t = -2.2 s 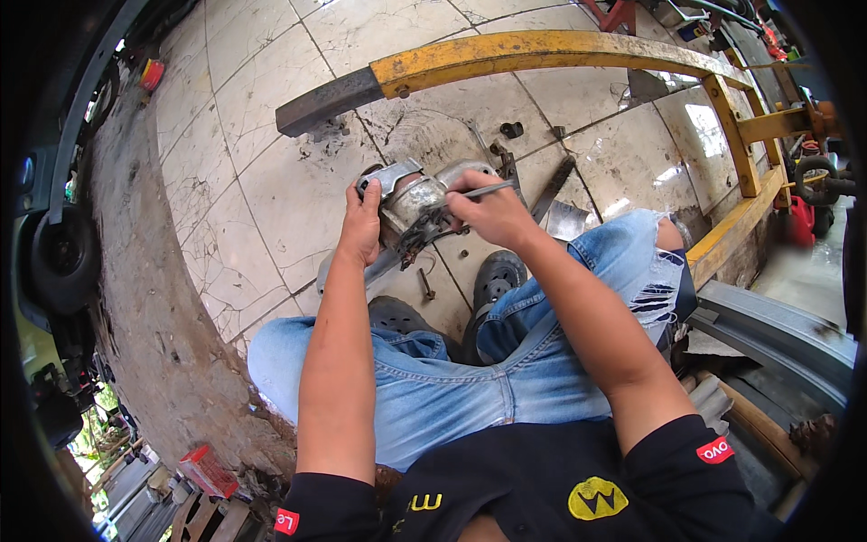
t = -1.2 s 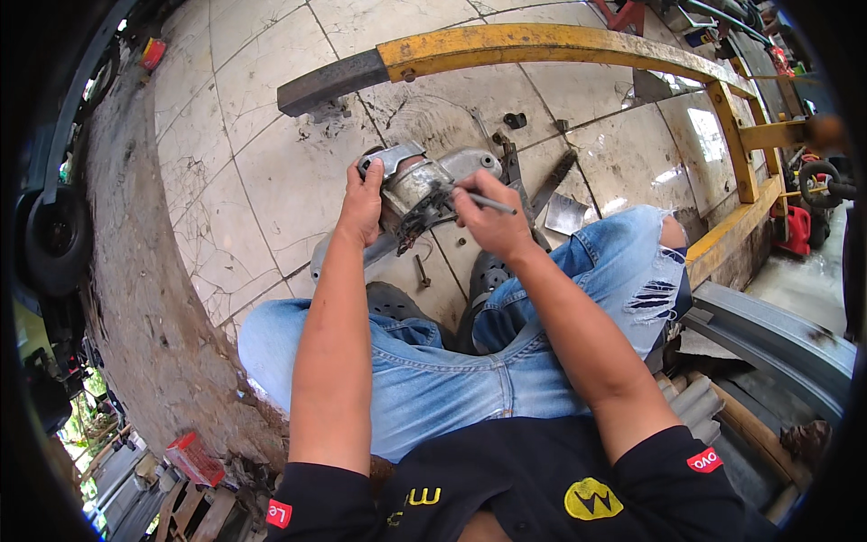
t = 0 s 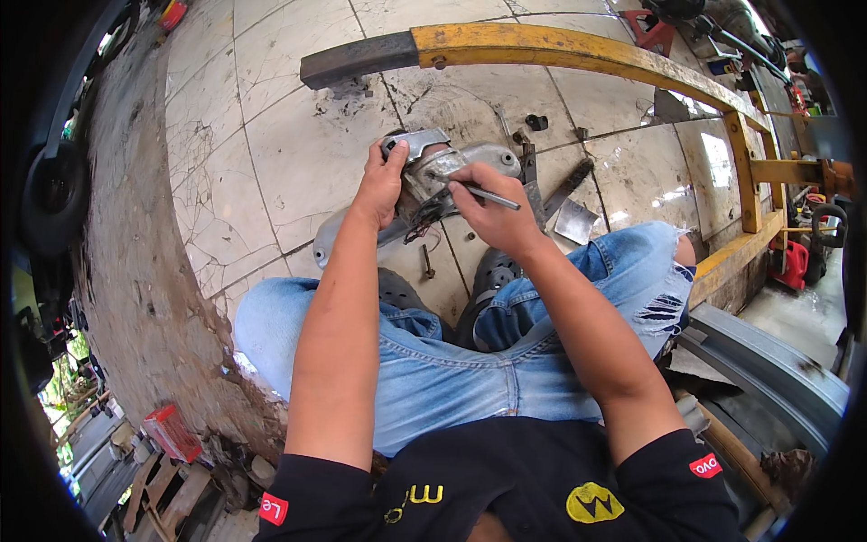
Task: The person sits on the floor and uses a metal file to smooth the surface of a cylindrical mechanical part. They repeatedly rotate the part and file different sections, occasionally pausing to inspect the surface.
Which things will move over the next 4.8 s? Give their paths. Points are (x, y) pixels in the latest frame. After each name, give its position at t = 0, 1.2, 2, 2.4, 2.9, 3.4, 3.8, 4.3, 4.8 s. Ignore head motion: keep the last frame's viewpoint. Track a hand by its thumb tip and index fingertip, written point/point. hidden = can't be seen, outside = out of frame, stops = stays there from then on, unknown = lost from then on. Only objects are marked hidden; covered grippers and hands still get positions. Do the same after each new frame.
cylindrical metal mechanical part with bracket: (429, 175) (429, 173) (431, 175) (434, 179) (432, 172) (442, 164) stops
thin metal file: (485, 195) (485, 197) (513, 203) (513, 203) (513, 203) hidden hidden hidden hidden
flat scraper with dark handle: (536, 209) hidden (539, 220) (534, 213) (551, 159) (482, 184) (472, 180) (467, 179) (458, 166)
left hand: (401, 141)/(399, 140) (406, 141)/(404, 139) (397, 145)/(396, 144) (400, 151)/(397, 149) (405, 140)/(398, 138) (416, 136)/(404, 132) stops
right hand: (454, 189)/(456, 181) (458, 198)/(460, 189) (539, 224)/(548, 220) (540, 224)/(549, 214) (547, 162)/(559, 125) (482, 196)/(474, 168) (494, 188)/(467, 172) (486, 184)/(467, 175) (478, 176)/(463, 169)

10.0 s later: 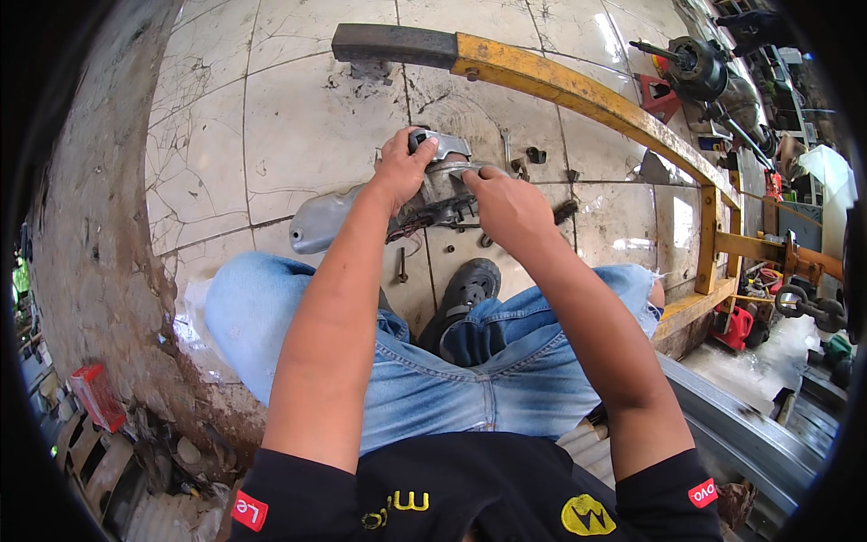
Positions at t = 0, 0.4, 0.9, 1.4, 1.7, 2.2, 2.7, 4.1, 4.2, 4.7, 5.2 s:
cylindrical metal mechanical part with bracket: (444, 176) (443, 178) (435, 184) (434, 197) stops
flat scraper with dark handle: (469, 184) (470, 186) (492, 231) (463, 229) (463, 229) (464, 219) (464, 213) (464, 226) (464, 225) (467, 234) (465, 228)
left hand: (433, 141)/(419, 130) (434, 146)/(419, 133) (424, 163)/(410, 148) (418, 180)/(407, 166) (424, 176)/(408, 168) stops
right hand: (484, 195)/(476, 186) (488, 200)/(474, 174) (478, 229)/(497, 195) (463, 246)/(463, 217) (458, 247)/(461, 217) (460, 237)/(463, 211) (463, 234)/(461, 209) (469, 237)/(469, 225) (468, 240)/(469, 227) (478, 253)/(470, 218) (481, 238)/(469, 217)

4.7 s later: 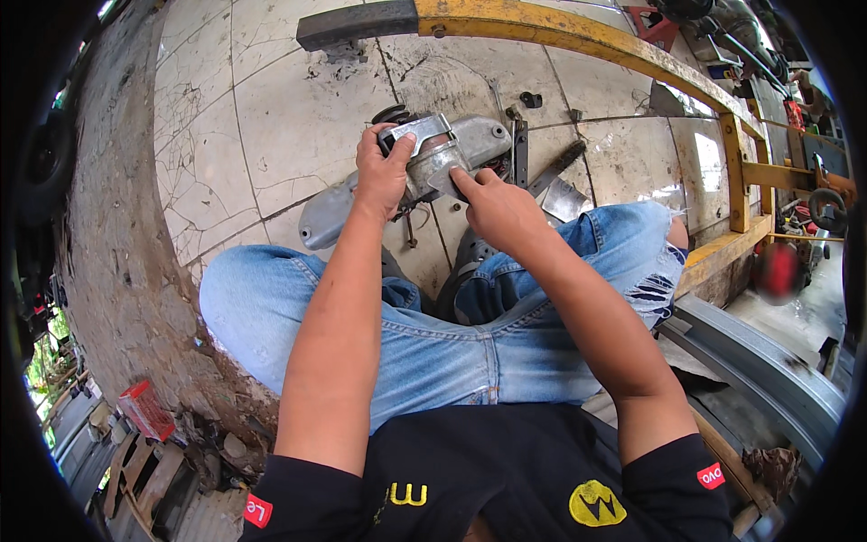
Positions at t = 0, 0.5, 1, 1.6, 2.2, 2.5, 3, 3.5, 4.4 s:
flat scraper with dark handle: (459, 187) (453, 180) (450, 172) (451, 176) (454, 168) (451, 167) (453, 172) (478, 179) (515, 203)
right hand: (474, 204)/(461, 170) (471, 187)/(457, 168) (470, 184)/(455, 164) (472, 188)/(459, 174) (478, 178)/(463, 158) (472, 177)/(462, 160) (473, 183)/(460, 164) (492, 199)/(478, 175) (473, 199)/(459, 172)

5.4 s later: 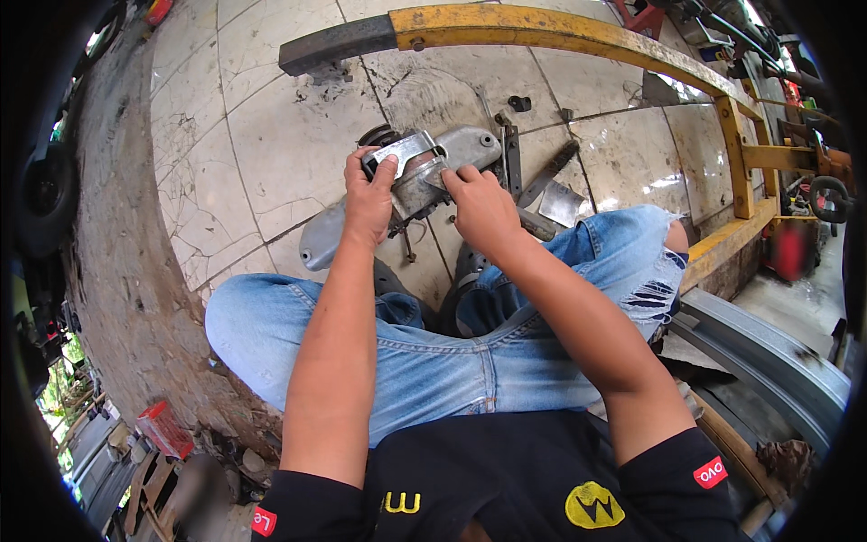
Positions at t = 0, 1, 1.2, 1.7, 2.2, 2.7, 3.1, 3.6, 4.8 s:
flat scraper with dark handle: (504, 206) (450, 175) (457, 184) (450, 171) (500, 198) (496, 191) (494, 192) (495, 192) (446, 203)
right hand: (467, 203)/(448, 175) (464, 202)/(449, 174) (472, 211)/(457, 178) (473, 193)/(453, 163) (467, 174)/(484, 157) (458, 171)/(473, 159) (460, 173)/(477, 159) (462, 175)/(482, 157) (440, 220)/(441, 184)

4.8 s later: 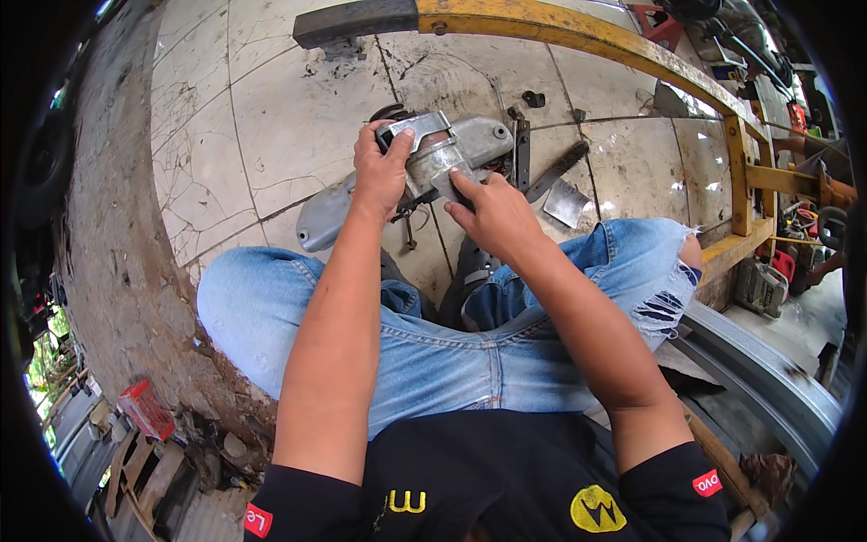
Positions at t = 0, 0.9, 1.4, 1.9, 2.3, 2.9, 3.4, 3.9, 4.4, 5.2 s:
flat scraper with dark handle: (458, 191) (451, 178) (460, 191) (448, 173) (448, 184) (449, 167) (457, 185) (451, 177) (457, 191) (450, 167)
right hand: (451, 208)/(454, 172) (448, 200)/(450, 167) (453, 206)/(457, 171) (445, 197)/(444, 164) (444, 202)/(445, 169) (446, 186)/(451, 156) (451, 195)/(455, 167) (447, 194)/(451, 163) (450, 199)/(454, 173) (447, 181)/(452, 155)

